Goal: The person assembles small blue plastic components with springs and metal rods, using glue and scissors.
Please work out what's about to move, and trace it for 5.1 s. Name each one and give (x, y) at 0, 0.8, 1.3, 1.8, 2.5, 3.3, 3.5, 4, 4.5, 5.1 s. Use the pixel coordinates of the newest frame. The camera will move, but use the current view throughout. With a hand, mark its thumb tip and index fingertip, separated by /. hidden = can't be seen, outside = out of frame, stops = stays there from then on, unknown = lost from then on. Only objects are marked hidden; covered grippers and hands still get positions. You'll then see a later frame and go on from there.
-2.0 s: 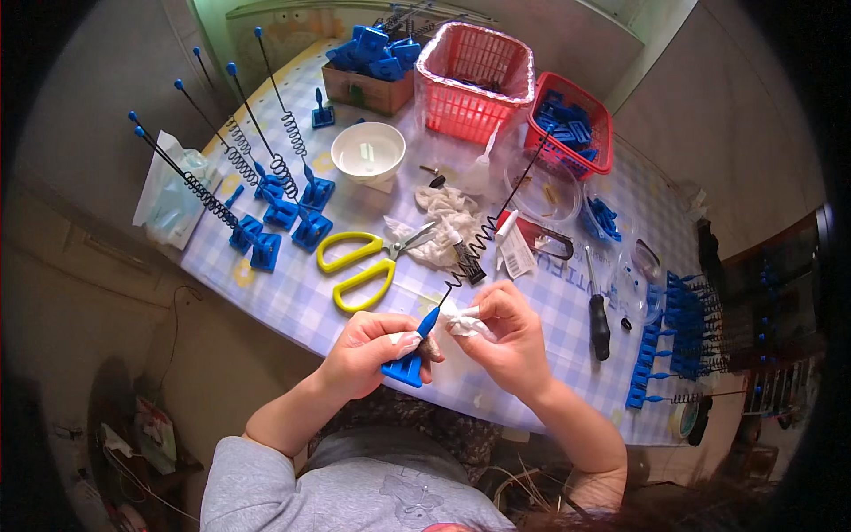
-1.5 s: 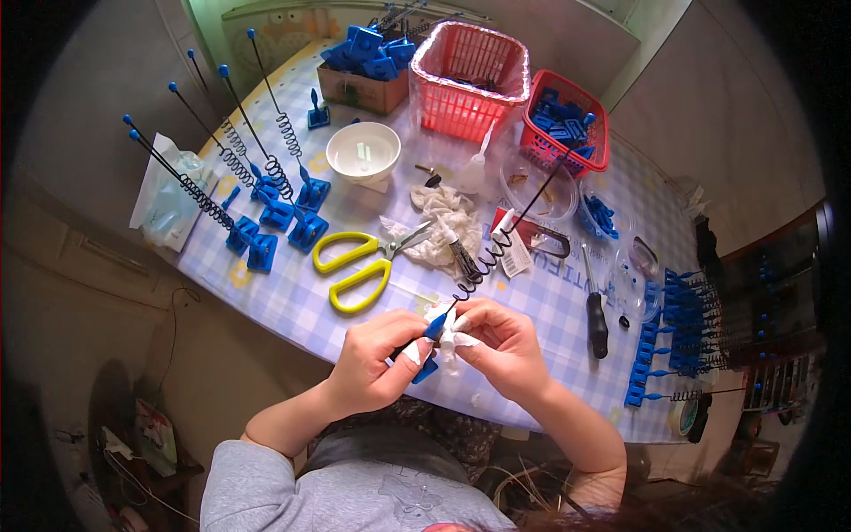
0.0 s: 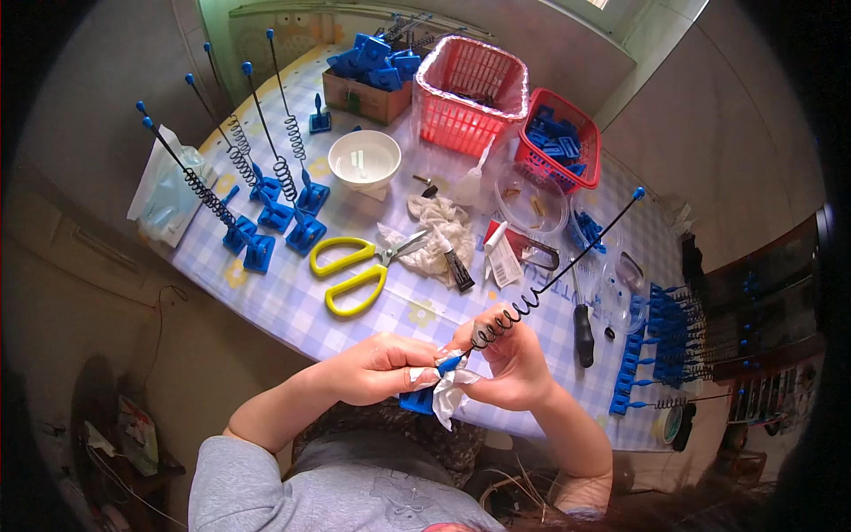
blue-based black spring antenna: (508, 318) (478, 266) (506, 305) (522, 378) (503, 459) (495, 500) (495, 504) (491, 506) (491, 512) (489, 513)
white tissue: (451, 394) (428, 316) (442, 329) stops
left hand: (430, 382)/(447, 378) (421, 351)/(436, 365) (437, 374)/(455, 391) (445, 432)/(460, 443) (423, 506)/(439, 512) outside/(426, 526) outside/(429, 529) outside/(426, 531) (420, 529)/(424, 530) (417, 526)/(429, 526)
right hand: (454, 386)/(477, 342) (455, 324)/(442, 305) (466, 368)/(452, 350) (466, 424)/(467, 411) (452, 504)/(443, 485) (438, 523)/(441, 516) (435, 524)/(439, 518) (434, 527)/(436, 523) stops

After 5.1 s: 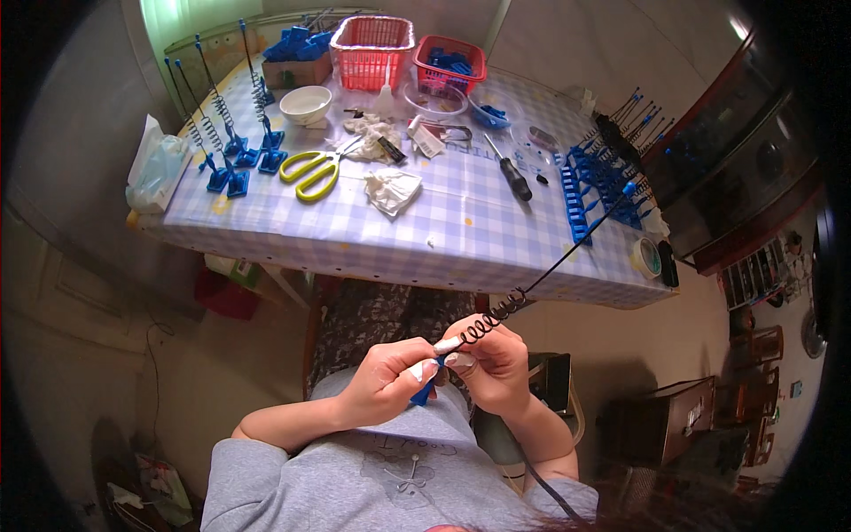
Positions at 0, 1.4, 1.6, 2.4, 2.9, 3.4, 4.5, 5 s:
blue-based black spring antenna: (493, 317) (495, 318) (498, 318) (481, 234) (502, 165) (417, 129) (437, 131) (433, 135)
yellow-handled scissors: (326, 164) (326, 164) (326, 164) (326, 164) (326, 164) (326, 171) (394, 179) (392, 187)
left hand: (430, 361)/(444, 368) (437, 369)/(440, 377) (435, 369)/(442, 376) (402, 287)/(450, 319) (421, 217)/(429, 215) (308, 192)/(317, 158) (381, 191)/(401, 172) (382, 199)/(400, 183)
right hand: (444, 360)/(445, 347) (448, 357)/(446, 347) (449, 358)/(446, 346) (468, 302)/(444, 288) (474, 209)/(462, 201) (447, 167)/(424, 167) (461, 173)/(461, 169) (460, 176)/(460, 172)

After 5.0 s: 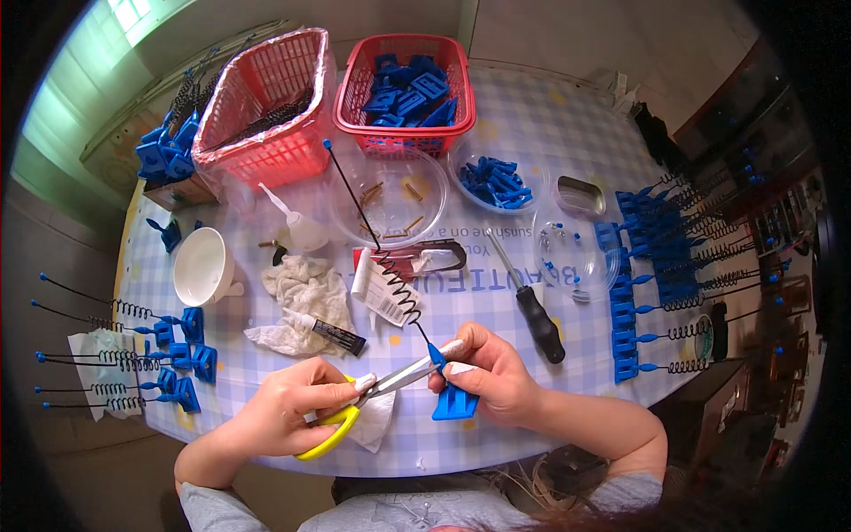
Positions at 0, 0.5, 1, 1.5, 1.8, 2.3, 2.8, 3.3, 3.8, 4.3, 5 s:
left hand: (345, 422)/(362, 392) (345, 424)/(362, 394) (345, 424)/(361, 395) (345, 425)/(363, 393) (346, 431)/(363, 397) (346, 432)/(362, 399) (347, 431)/(363, 397) (346, 426)/(362, 396) (344, 427)/(362, 398) (344, 440)/(363, 402) (346, 438)/(362, 405)

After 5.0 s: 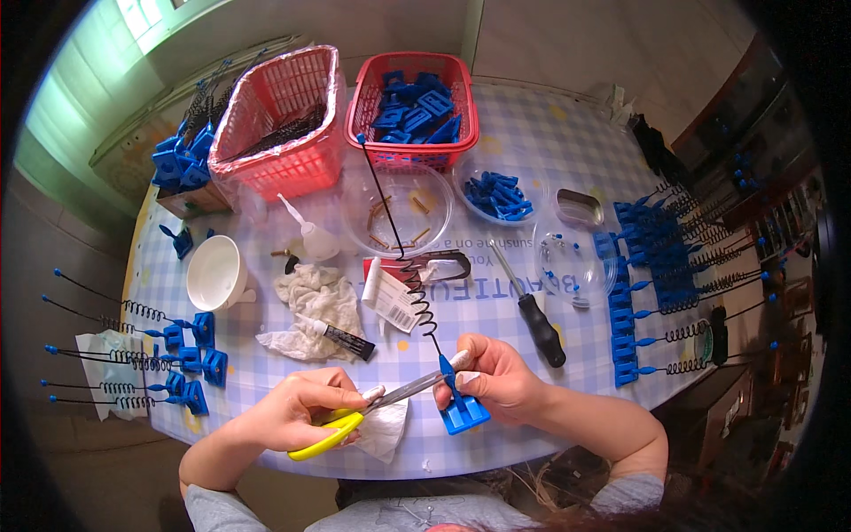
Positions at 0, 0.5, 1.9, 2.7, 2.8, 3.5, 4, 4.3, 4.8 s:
blue-based black spring antenna: (418, 297) (418, 297) (416, 295) (419, 289) (418, 289) (418, 289) (421, 286) (432, 288) (451, 291)
yellow-handled scissors: (363, 411) (362, 412) (364, 409) (364, 408) (364, 408) (365, 407) (366, 405) (335, 387) (328, 399)
left hand: (355, 439)/(371, 407) (354, 440)/(371, 405) (354, 434)/(372, 403) (354, 433)/(370, 399) (355, 433)/(370, 399) (357, 435)/(372, 400) (356, 432)/(375, 395) (329, 410)/(338, 368) (310, 412)/(327, 387)
right hand: (465, 380)/(461, 369) (463, 381)/(460, 370) (460, 379)/(457, 368) (452, 378)/(457, 363) (452, 378)/(457, 363) (453, 376)/(454, 366) (454, 374)/(454, 363) (454, 380)/(425, 349) (448, 378)/(426, 360)

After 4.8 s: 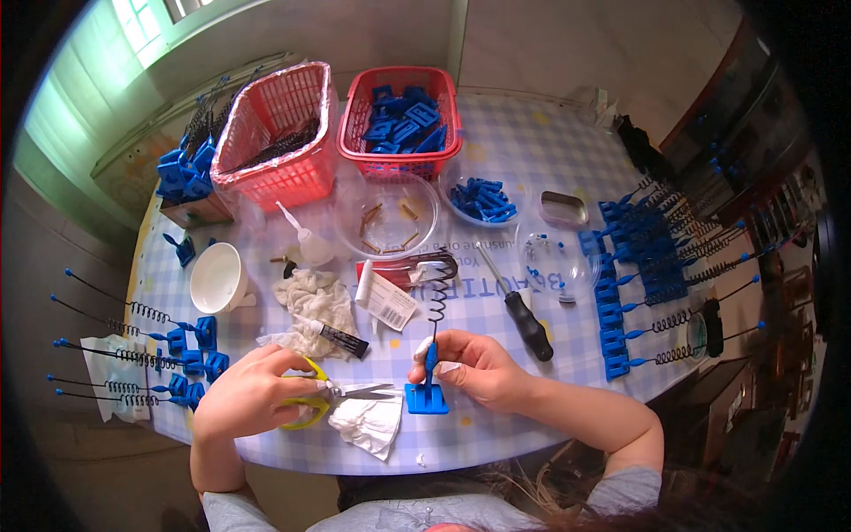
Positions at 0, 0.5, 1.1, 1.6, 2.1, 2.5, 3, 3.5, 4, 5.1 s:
blue-based black spring antenna: (437, 290) (485, 286) (486, 306) (486, 309) (492, 300) (491, 303) (491, 303) (490, 306) (486, 307) (478, 306)
white tissue: (368, 424) (368, 424) (368, 424) (368, 424) (386, 427) (372, 421) (320, 411) (206, 297) hidden (383, 364)
yellow-handled scissors: (323, 392) (297, 373) stops
left hand: (307, 409)/(324, 385) (414, 412)/(421, 362) (402, 412)/(404, 371) (401, 416)/(412, 377) (371, 422)/(372, 413) (350, 411)/(347, 398) (307, 394)/(302, 385) (210, 304)/(209, 294) (211, 279)/(216, 264) (377, 362)/(380, 351)
right hand: (437, 373)/(415, 356) (440, 367)/(427, 349) (435, 370)/(422, 355) (445, 364)/(430, 343) (450, 348)/(441, 339) (452, 348)/(440, 344) (451, 350)/(441, 346) (448, 354)/(438, 347) (447, 355)/(436, 348) (441, 356)/(427, 349)

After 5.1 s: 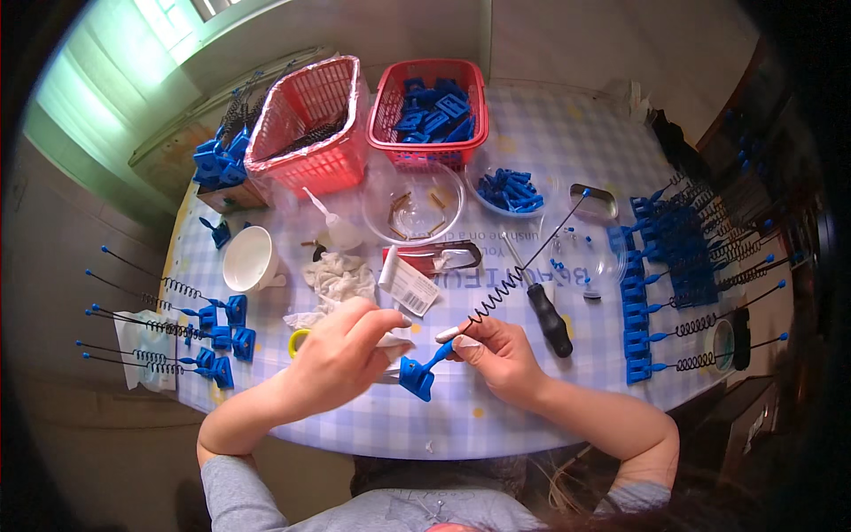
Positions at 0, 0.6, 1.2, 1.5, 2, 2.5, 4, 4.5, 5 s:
blue-based black spring antenna: (496, 295) (486, 294) (489, 313) (485, 311) (486, 307) (476, 303) (484, 303) (484, 314) (500, 304)
white tissue: (391, 344) (430, 356) (413, 349) (411, 349) (407, 363) (408, 360) (403, 353) (406, 354) (392, 334)
left hand: (391, 344)/(394, 334) (430, 373)/(429, 365) (427, 361)/(421, 341) (431, 369)/(416, 349) (430, 363)/(420, 350) (425, 379)/(411, 358) (432, 371)/(418, 340) (434, 366)/(416, 335) (428, 344)/(422, 330)
right hand: (456, 343)/(443, 336) (447, 347)/(441, 345) (446, 354)/(441, 347) (445, 357)/(440, 351) (449, 360)/(439, 354) (446, 361)/(434, 354) (451, 358)/(442, 348) (448, 369)/(445, 359) (465, 366)/(452, 360)

